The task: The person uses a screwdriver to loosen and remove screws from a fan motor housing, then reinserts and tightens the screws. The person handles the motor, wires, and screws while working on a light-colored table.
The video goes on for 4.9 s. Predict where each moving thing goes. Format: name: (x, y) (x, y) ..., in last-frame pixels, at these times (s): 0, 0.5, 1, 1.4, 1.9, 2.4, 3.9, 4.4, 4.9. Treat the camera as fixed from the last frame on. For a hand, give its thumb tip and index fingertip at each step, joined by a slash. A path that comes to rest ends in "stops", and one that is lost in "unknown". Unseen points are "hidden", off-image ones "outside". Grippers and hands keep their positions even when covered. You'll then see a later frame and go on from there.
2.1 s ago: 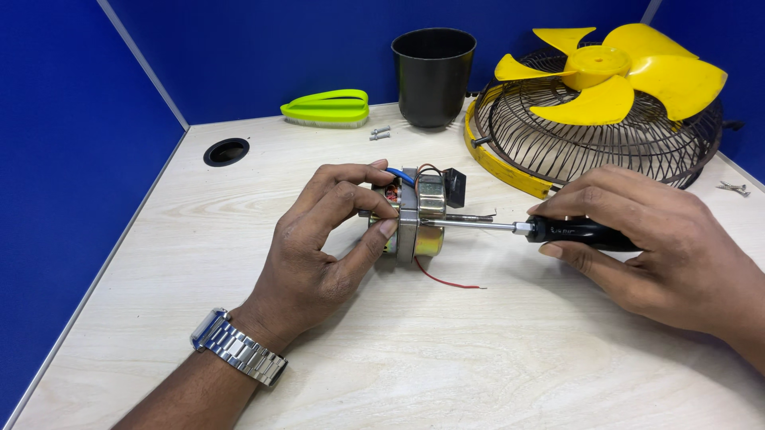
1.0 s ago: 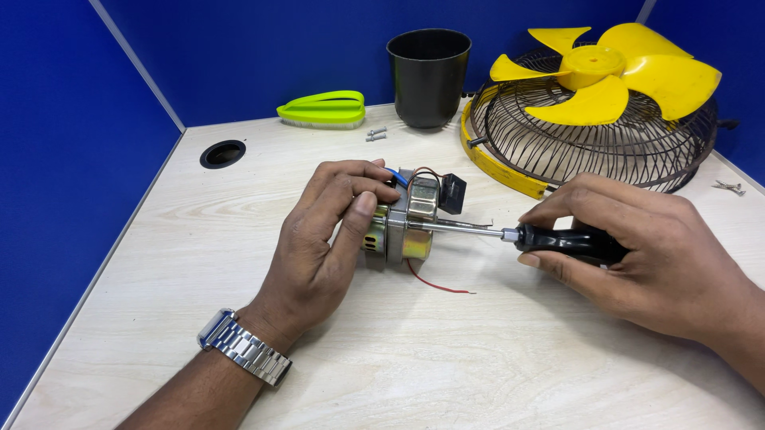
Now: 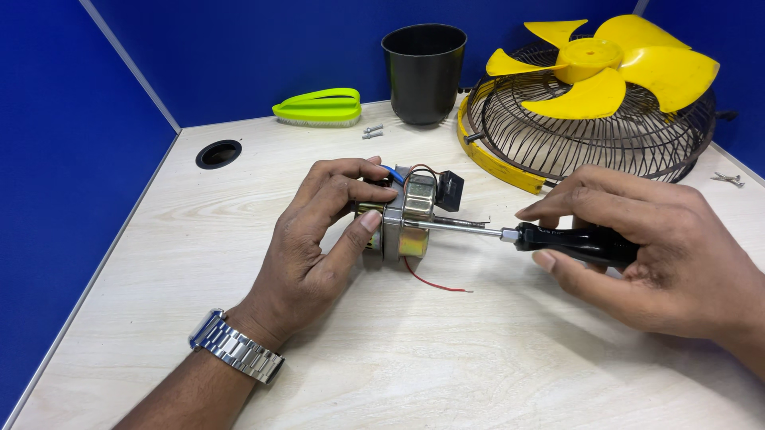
right hand: (551, 262)/(537, 224) (560, 265)/(546, 236) (553, 257)/(529, 227) (563, 257)/(536, 223) (559, 251)/(541, 235) (556, 268)/(539, 232) (579, 250)/(557, 238) (582, 242)/(559, 229) (588, 237)/(563, 224)

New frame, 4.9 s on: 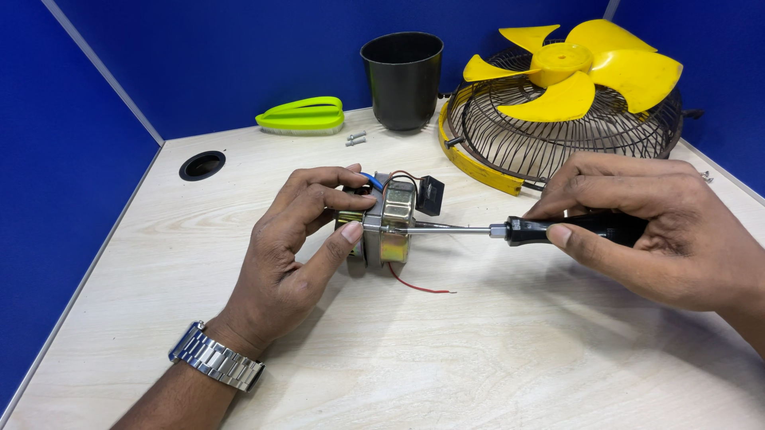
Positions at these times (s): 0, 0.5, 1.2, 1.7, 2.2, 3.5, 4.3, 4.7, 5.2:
black-handled screwdriver: (514, 231) (514, 230) (509, 232) (507, 234) (501, 239) (501, 247) stops
right hand: (564, 235)/(540, 223) (565, 234)/(541, 224) (560, 241)/(538, 227) (548, 250)/(542, 236) (539, 255)/(526, 241) (530, 279)/(527, 246) (524, 290)/(532, 250) stops

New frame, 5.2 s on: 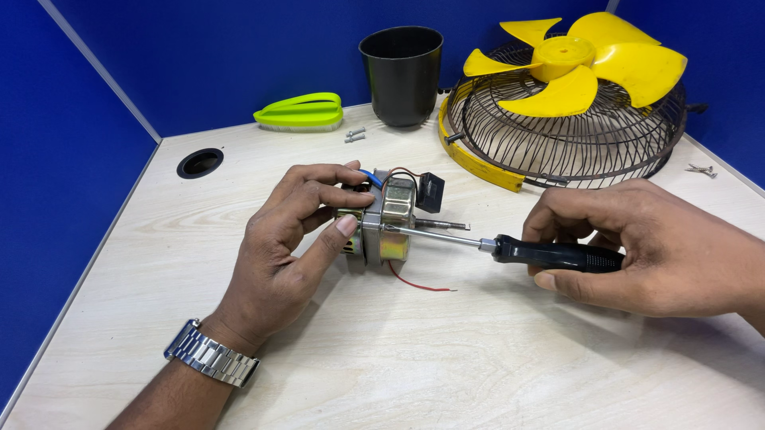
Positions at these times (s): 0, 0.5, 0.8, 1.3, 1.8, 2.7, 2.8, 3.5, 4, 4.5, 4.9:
right hand: (526, 290)/(532, 249) (533, 287)/(540, 248) (546, 278)/(548, 239) (539, 278)/(541, 241) (548, 276)/(544, 236) (543, 275)/(543, 236) (541, 277)/(542, 237) (548, 246)/(534, 237) (537, 276)/(534, 234) (535, 253)/(536, 240) (536, 269)/(539, 245)

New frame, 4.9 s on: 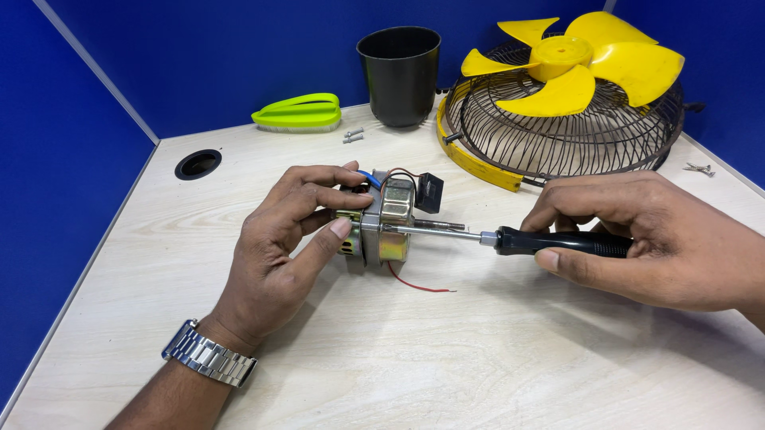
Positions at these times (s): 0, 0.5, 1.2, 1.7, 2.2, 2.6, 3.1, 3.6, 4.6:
black-handled screwdriver: (503, 240) (547, 220) (446, 291) (449, 297) (447, 284) (438, 263) (417, 242) (422, 231) (418, 250)
metal fan motor with wires: (372, 220) (376, 216) (385, 218) stops
long silver motor screw: (373, 227) (375, 223) (384, 223) stops
left hand: (342, 225)/(366, 209) (347, 233)/(346, 192) (364, 230)/(361, 212) (365, 227)/(362, 204) (365, 227)/(362, 208) (367, 227)/(361, 207) (367, 236)/(365, 210) stops
right hand: (533, 267)/(537, 244) (560, 251)/(550, 211) (458, 299)/(397, 225) (462, 303)/(399, 228) (451, 290)/(406, 226) (438, 274)/(407, 219) (412, 252)/(414, 219) (414, 246)/(414, 221) (419, 252)/(412, 227)

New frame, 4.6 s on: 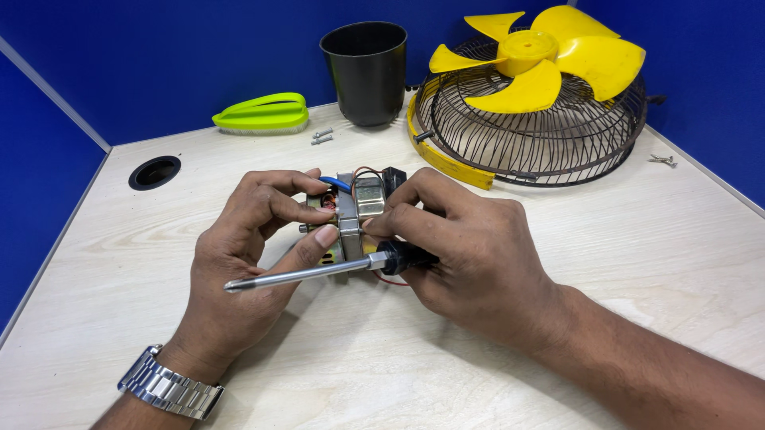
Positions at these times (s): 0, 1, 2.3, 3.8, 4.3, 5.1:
black-handled screwdriver: (387, 258) (392, 236) (389, 240) hidden hidden hidden
right hand: (388, 259)/(379, 235) (390, 257)/(382, 227) (386, 255)/(384, 227) (393, 260)/(396, 226) (380, 245)/(388, 228) (383, 247)/(387, 229)

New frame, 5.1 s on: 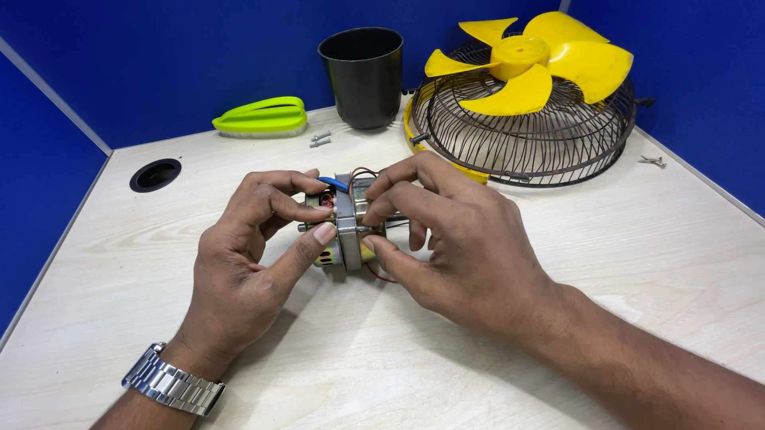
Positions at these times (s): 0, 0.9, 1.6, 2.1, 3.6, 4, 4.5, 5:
long silver motor screw: (354, 228) (356, 228) (355, 230) (355, 230) (353, 229) (361, 227) (365, 224) (368, 223)
left hand: (329, 237)/(326, 222) (329, 237)/(326, 221) (330, 238)/(327, 223) (329, 239)/(326, 222) (331, 236)/(328, 221) (330, 231)/(325, 214) (346, 244)/(334, 235) (339, 247)/(335, 229)
right hand: (377, 245)/(381, 227) (378, 239)/(381, 225) (378, 241)/(380, 225) (369, 235)/(378, 227) (374, 242)/(376, 223) (390, 239)/(389, 223) (393, 236)/(395, 227) (395, 234)/(400, 225)

